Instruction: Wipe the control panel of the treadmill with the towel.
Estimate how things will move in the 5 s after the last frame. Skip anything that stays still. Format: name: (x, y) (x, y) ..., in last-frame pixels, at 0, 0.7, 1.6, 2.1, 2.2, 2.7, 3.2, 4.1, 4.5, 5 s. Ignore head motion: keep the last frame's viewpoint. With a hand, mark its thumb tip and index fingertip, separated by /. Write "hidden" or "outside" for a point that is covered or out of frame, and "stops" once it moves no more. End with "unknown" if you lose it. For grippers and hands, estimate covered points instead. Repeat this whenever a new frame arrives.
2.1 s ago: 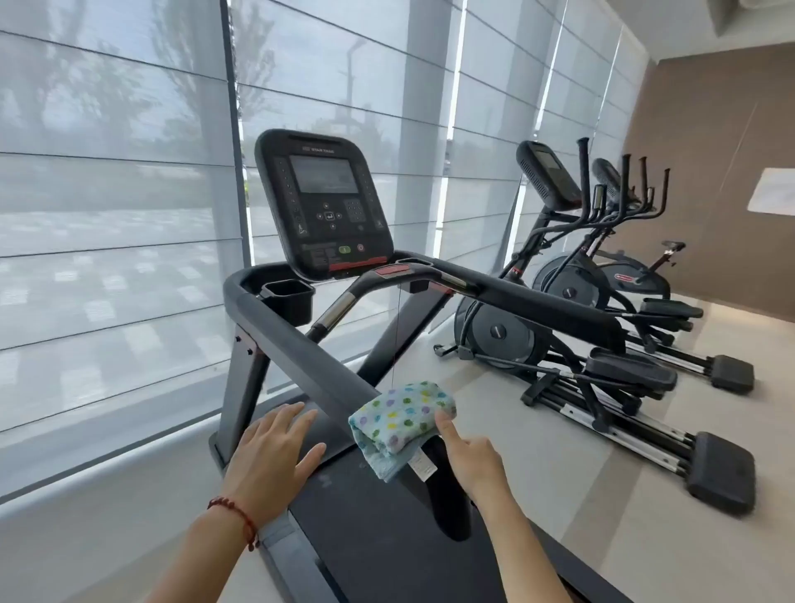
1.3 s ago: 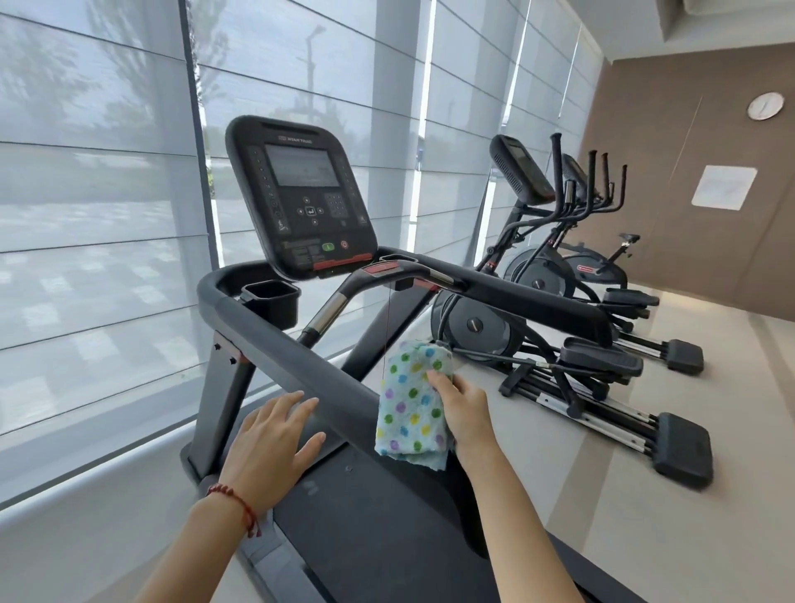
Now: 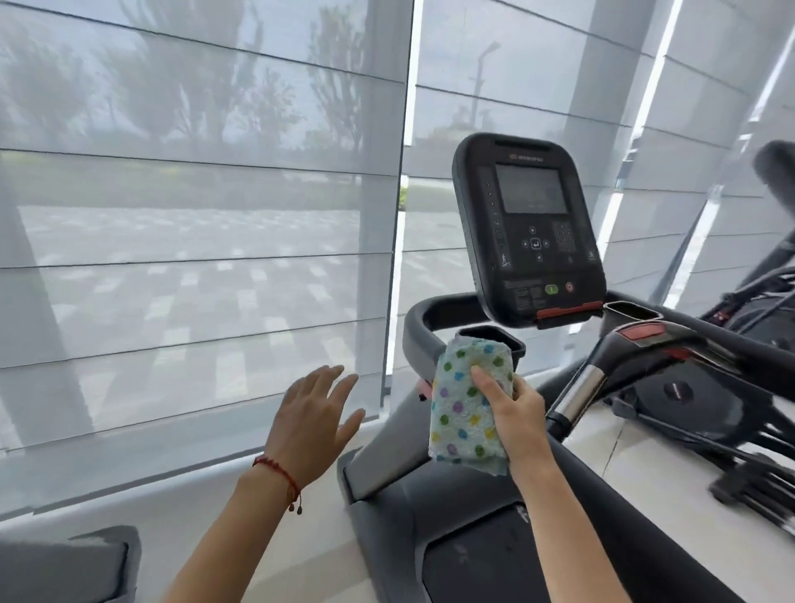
light blue polka-dot towel: (470, 404) (551, 263) (540, 196) (515, 184) (509, 182) (522, 178) (556, 182) (545, 194) (564, 198) (512, 200)
left hand: (359, 407)/(347, 389) (478, 275)/(468, 260) (476, 206)/(468, 197) (480, 190)/(472, 179) stops
right hand: (470, 368)/(476, 372) (554, 235)/(557, 243) (543, 177)/(546, 182) (512, 168)/(523, 176) (500, 169)/(519, 175) (518, 167)/(528, 174) (557, 170)/(564, 179) (544, 185)/(550, 193) (564, 188)/(569, 198) (510, 188)/(515, 195)

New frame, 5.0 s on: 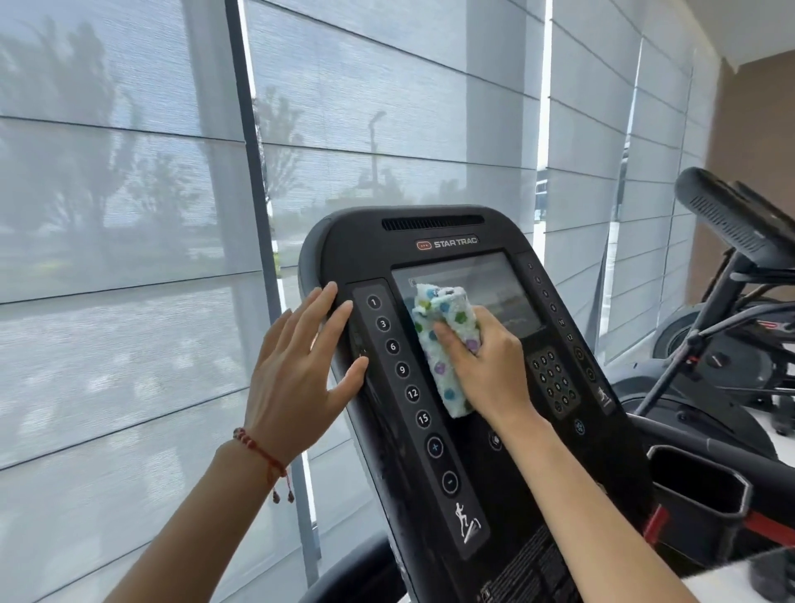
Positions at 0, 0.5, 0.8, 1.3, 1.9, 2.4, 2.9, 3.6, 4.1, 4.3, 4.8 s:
light blue polka-dot towel: (445, 341) (358, 262) (364, 326) (452, 465) (457, 484) (524, 376) (443, 499) (526, 470) (540, 486) (572, 467) (613, 445)
left hand: (360, 351)/(342, 303) (328, 355)/(313, 310) (321, 375)/(306, 329) (370, 414)/(363, 361) (394, 437)/(390, 383) (395, 446)/(391, 395) (398, 448)/(392, 395) (428, 497)/(422, 446) (428, 497)/(420, 446) (428, 497)/(419, 446) (434, 467)/(420, 419)
right hand: (434, 320)/(446, 323) (351, 234)/(373, 246) (343, 315)/(381, 303) (433, 453)/(460, 447) (440, 469)/(464, 450) (514, 359)/(531, 366) (427, 487)/(451, 465) (514, 457)/(528, 451) (536, 469)/(549, 472) (570, 449)/(581, 459) (622, 428)/(631, 442)

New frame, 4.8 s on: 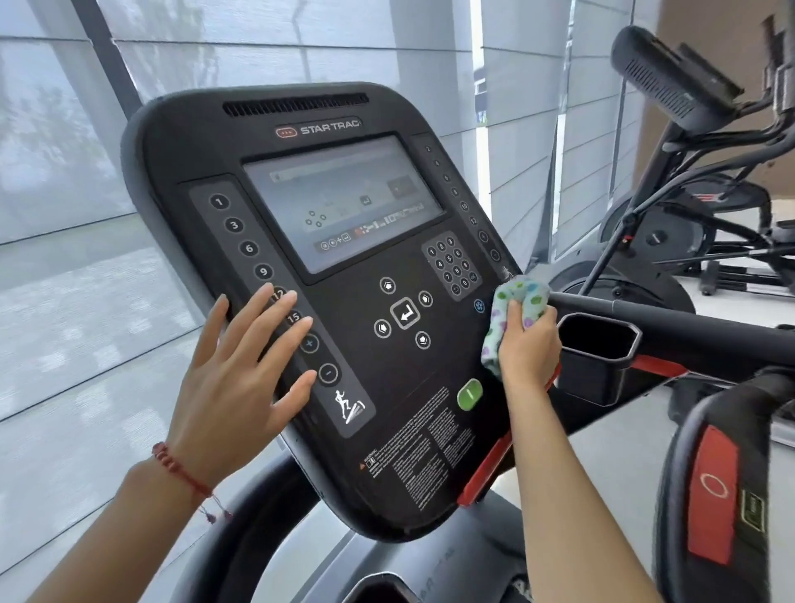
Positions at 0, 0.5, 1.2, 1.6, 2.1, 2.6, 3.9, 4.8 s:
light blue polka-dot towel: (513, 317) (439, 291) (502, 249) (483, 212) (400, 108) (460, 173) (437, 309) outside
left hand: (310, 360)/(299, 319) (309, 352)/(304, 311) (299, 341)/(289, 300) (269, 286)/(262, 251) (274, 286)/(270, 255) (274, 288)/(269, 254) (235, 371)/(217, 323) unknown
right hand: (519, 299)/(531, 312) (431, 275)/(448, 271) (502, 233)/(512, 245) (484, 193)/(499, 203) (396, 91)/(412, 99) (456, 154)/(469, 165) (425, 278)/(439, 284) outside

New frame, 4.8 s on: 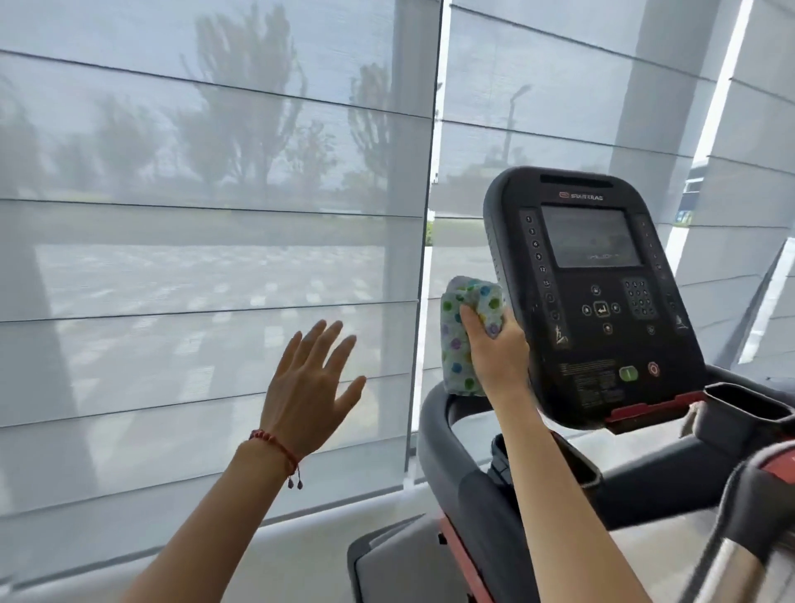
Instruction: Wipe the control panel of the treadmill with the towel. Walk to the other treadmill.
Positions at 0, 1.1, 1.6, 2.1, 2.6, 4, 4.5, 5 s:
light blue polka-dot towel: (468, 333) outside hidden hidden hidden hidden hidden hidden
left hand: (363, 364)/(346, 345) outside unknown
right hand: (463, 303)/(474, 313) outside unknown

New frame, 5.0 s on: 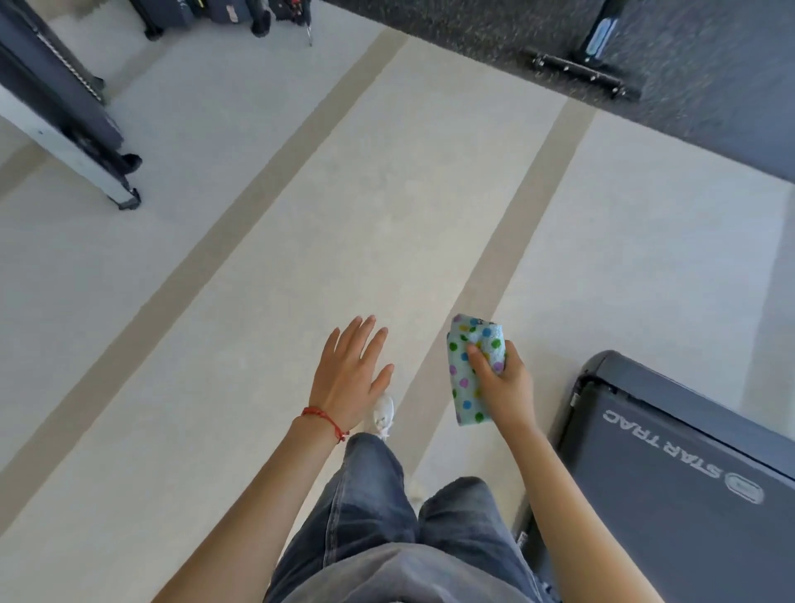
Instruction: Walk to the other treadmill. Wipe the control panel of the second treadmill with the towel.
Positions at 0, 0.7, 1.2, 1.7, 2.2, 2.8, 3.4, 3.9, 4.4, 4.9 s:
light blue polka-dot towel: (473, 367) (574, 216) (692, 154) outside outside outside outside outside outside hidden
left hand: (387, 363)/(378, 341) (504, 190)/(497, 183) (630, 119)/(619, 119) (791, 80)/(783, 86) outside outside outside outside outside unknown
right hand: (472, 344)/(477, 348) (577, 199)/(580, 205) (701, 137)/(697, 147) outside outside outside outside outside unknown

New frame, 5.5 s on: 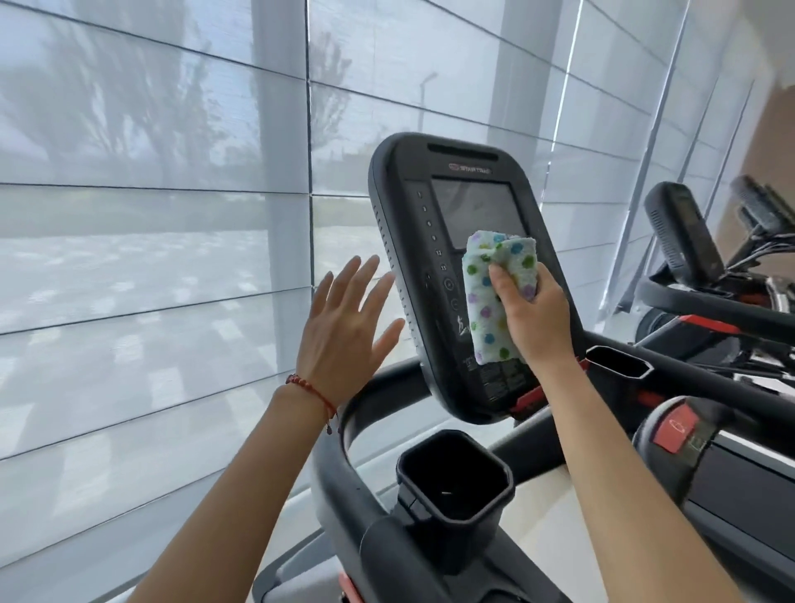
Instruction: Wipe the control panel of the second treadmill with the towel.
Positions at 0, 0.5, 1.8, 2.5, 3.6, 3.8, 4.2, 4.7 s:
light blue polka-dot towel: (497, 293) (516, 234) (506, 198) (509, 212) (421, 180) (413, 160) (420, 240) (492, 259)
left hand: (396, 314)/(385, 279) (427, 254)/(419, 229) (429, 238)/(427, 219) (431, 236)/(428, 218) (407, 227)/(399, 192) (407, 228)/(390, 194) (412, 251)/(395, 212) (440, 265)/(433, 239)
right hand: (492, 265)/(499, 271) (513, 208)/(517, 216) (505, 180)/(513, 192) (506, 198)/(513, 205) (413, 156)/(425, 163) (407, 140)/(419, 145) (414, 234)/(424, 226) (488, 243)/(496, 246)

